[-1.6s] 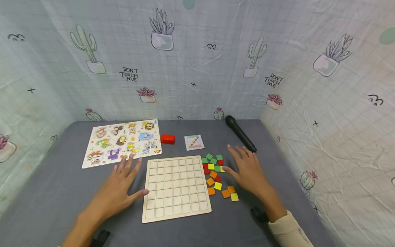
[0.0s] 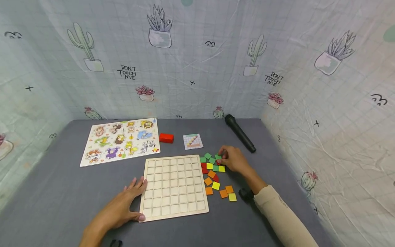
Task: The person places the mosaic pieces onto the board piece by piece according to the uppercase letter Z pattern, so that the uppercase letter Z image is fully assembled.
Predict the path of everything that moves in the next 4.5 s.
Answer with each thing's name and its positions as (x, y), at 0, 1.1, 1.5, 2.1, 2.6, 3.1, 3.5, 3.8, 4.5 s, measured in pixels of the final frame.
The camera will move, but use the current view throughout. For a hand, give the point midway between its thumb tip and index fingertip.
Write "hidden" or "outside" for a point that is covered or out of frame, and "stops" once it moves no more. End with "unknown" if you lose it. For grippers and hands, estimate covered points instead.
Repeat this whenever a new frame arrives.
green square tile: (218, 156) (187, 156) (168, 159) (159, 163) stops
green square tile: (207, 156) (207, 156) (207, 156) (207, 156) (207, 156) (207, 156) (207, 156) (207, 156) (187, 154)
right hand: (217, 159) (187, 155) (167, 158) (158, 162) (161, 161) (190, 154) (205, 154) (206, 155) (187, 154)

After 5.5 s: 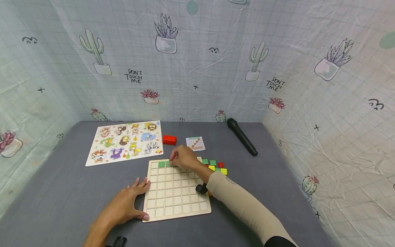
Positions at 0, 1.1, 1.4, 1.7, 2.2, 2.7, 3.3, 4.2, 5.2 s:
green square tile: (205, 162) (205, 162) (203, 160) (190, 160) (176, 162) stops
green square tile: (213, 163) (213, 163) (213, 163) (213, 163) (213, 163) (213, 163) (213, 163) (203, 160) (183, 163)
right hand: (169, 164) (203, 163) (201, 160) (190, 160) (176, 162) (177, 162) (204, 160) (202, 160) (182, 162)

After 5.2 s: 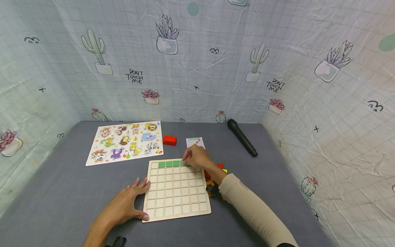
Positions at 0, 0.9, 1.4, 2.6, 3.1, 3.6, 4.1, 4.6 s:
green square tile: (218, 171) (218, 171) (217, 172) (189, 162) stops
red quarter-circle tile: (206, 169) (206, 169) (206, 169) (206, 169) (206, 169) (206, 168) (203, 166) (191, 169)
right hand: (182, 162) (213, 168) (215, 173) (189, 161) (195, 161) (205, 170) (201, 167) (188, 168)

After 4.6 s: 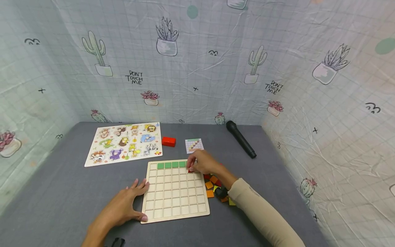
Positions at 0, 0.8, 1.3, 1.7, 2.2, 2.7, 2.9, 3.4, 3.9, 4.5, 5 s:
yellow square tile: (211, 172) (211, 172) (211, 172) (209, 169) (188, 167) (182, 170) stops
red quarter-circle tile: hidden hidden hidden hidden (220, 166) (220, 166) (220, 166) (220, 166) (220, 166) (210, 165) (188, 171)
right hand: (187, 170) (194, 165) (210, 172) (206, 169) (188, 167) (181, 170) (183, 167) (211, 164) (219, 166) (209, 164) (188, 170)

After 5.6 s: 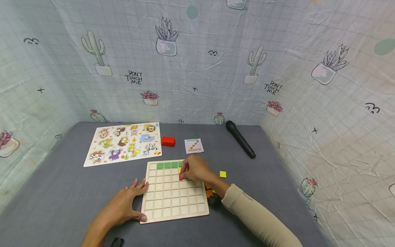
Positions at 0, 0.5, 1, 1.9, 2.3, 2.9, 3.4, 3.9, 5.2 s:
yellow square tile: (223, 174) (223, 174) (223, 174) (223, 174) (217, 173) (191, 173) (176, 177) stops
right hand: (180, 177) (188, 170) (205, 171) (221, 175) (216, 173) (191, 172) (176, 176) (175, 176) (203, 177)

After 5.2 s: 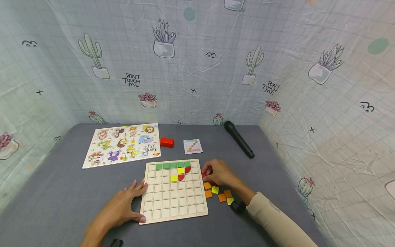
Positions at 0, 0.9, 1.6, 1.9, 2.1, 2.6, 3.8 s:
red quarter-circle tile: (204, 176) (185, 178) (173, 185) stops
right hand: (202, 178) (183, 180) (172, 186) (172, 188) (177, 185) (202, 176) (210, 181)

